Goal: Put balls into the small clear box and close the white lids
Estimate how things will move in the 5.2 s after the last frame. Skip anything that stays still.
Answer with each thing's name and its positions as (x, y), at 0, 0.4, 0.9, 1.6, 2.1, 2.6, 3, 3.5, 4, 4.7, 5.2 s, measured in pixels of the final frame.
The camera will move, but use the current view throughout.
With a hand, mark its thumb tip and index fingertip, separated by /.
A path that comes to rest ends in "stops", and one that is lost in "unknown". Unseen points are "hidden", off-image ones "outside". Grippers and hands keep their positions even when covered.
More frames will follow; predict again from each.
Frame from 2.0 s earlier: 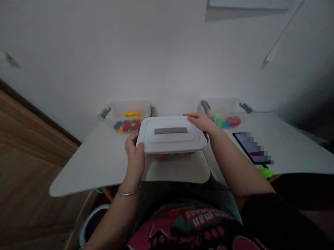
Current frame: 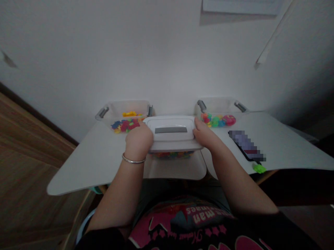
clear box of colorful toy pieces: (172, 152) (172, 150) (169, 151) (159, 152) (143, 151) (122, 154) (126, 155) stops
white lid with gray handle: (172, 133) (171, 132) (169, 133) (151, 134) (144, 133) (125, 135) stops
white lid with gray handle: hidden hidden hidden (185, 123) (181, 125) (182, 127) (182, 129) (182, 129) (182, 129) (191, 117) (198, 115)
left hand: (148, 131)/(144, 124) (148, 130)/(144, 121) (144, 134)/(137, 123) (150, 140)/(152, 129) (166, 142)/(168, 134) (155, 137)/(151, 135) (154, 137)/(150, 134) (154, 137)/(151, 133) (166, 147)/(168, 135) stops
right hand: (192, 130)/(189, 118) (195, 129)/(195, 116) (200, 124)/(194, 118) (189, 135)/(185, 132) (192, 135)/(191, 136) (182, 143)/(183, 145) (184, 146)/(181, 147) (181, 148)/(179, 148) (182, 145)/(180, 145) (201, 128)/(202, 124) (221, 122)/(219, 117)

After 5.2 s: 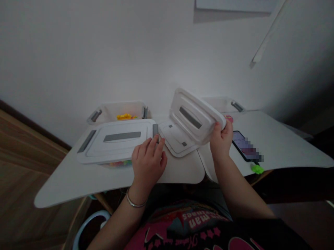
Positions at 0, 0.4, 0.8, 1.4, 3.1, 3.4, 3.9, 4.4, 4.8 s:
white lid with gray handle: (195, 117) (157, 126) (142, 138) (132, 137) (131, 137) (130, 135) stops
small clear box of balls: (225, 108) (225, 108) (225, 108) (225, 108) hidden (210, 115) (186, 137) (186, 137) (182, 136)
left hand: (162, 152)/(164, 139) (161, 160)/(157, 145) (163, 160)/(156, 143) (154, 153)/(148, 142) (151, 152)/(149, 145) (148, 151)/(146, 145) (142, 150)/(143, 146) stops
right hand: (218, 123)/(216, 118) (191, 113)/(187, 114) (174, 122)/(167, 123) (191, 143)/(190, 136) unknown

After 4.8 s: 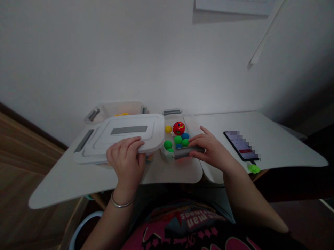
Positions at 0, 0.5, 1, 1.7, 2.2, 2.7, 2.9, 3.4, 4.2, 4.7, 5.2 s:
white lid with gray handle: (129, 133) (130, 133) (129, 133) (180, 135) (185, 126) (180, 129) stops
small clear box of balls: (181, 135) (180, 136) (181, 136) (185, 145) (189, 155) stops
left hand: (141, 149)/(143, 145) (140, 150)/(144, 145) (141, 150)/(143, 146) (154, 150)/(157, 152) (161, 136)/(167, 129) (154, 146)/(166, 135) (153, 144)/(165, 135) (179, 166)/(181, 147) (189, 155)/(180, 148) (188, 152)/(178, 147) (192, 162)/(183, 143)
right hand: (188, 154)/(188, 150) (185, 165)/(186, 162) (181, 114)/(176, 109) (188, 119)/(185, 105) (196, 121)/(193, 114) (193, 123)/(187, 118) (194, 121)/(187, 118) (194, 120)/(188, 118) (192, 128)/(187, 123) (193, 128)/(187, 123) (185, 106)/(182, 112)

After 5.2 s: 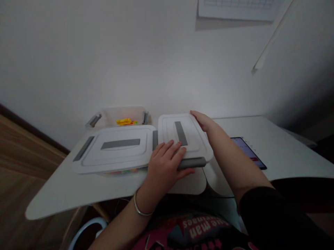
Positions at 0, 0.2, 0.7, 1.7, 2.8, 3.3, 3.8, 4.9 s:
clear box of colorful toy pieces: (122, 172) (122, 172) (122, 172) (122, 172) (122, 172) (122, 172) (122, 172) (149, 165)
white lid with gray handle: (118, 147) (118, 147) (118, 147) (118, 147) (118, 147) (118, 147) (118, 147) (139, 144)
white lid with gray handle: (182, 136) (182, 135) (182, 136) (180, 135) hidden (219, 111) (224, 112) (224, 112)
small clear box of balls: (192, 164) (192, 164) (192, 164) (191, 163) hidden (217, 124) (222, 126) (222, 126)
left hand: (195, 171)/(186, 151) (195, 172)/(186, 150) (195, 171)/(185, 151) (195, 171)/(186, 150) (180, 168)/(184, 162) (178, 168)/(183, 162) (179, 169)/(184, 165) (139, 164)/(142, 158)
right hand: (188, 112)/(184, 117) (186, 112)/(179, 118) (177, 118)/(178, 118) (192, 119)/(187, 127) unknown

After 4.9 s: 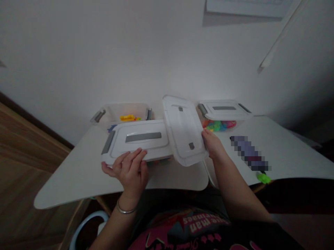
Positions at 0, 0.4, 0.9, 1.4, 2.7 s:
clear box of colorful toy pieces: (152, 160) (174, 152) (183, 140) (185, 139) (177, 128)
white lid with gray handle: (142, 140) (165, 134) (176, 121) (178, 121) (174, 111)
left hand: (142, 159)/(145, 153) (169, 157)/(173, 145) (179, 144)/(183, 131) (180, 141)/(184, 130) (172, 130)/(173, 116)

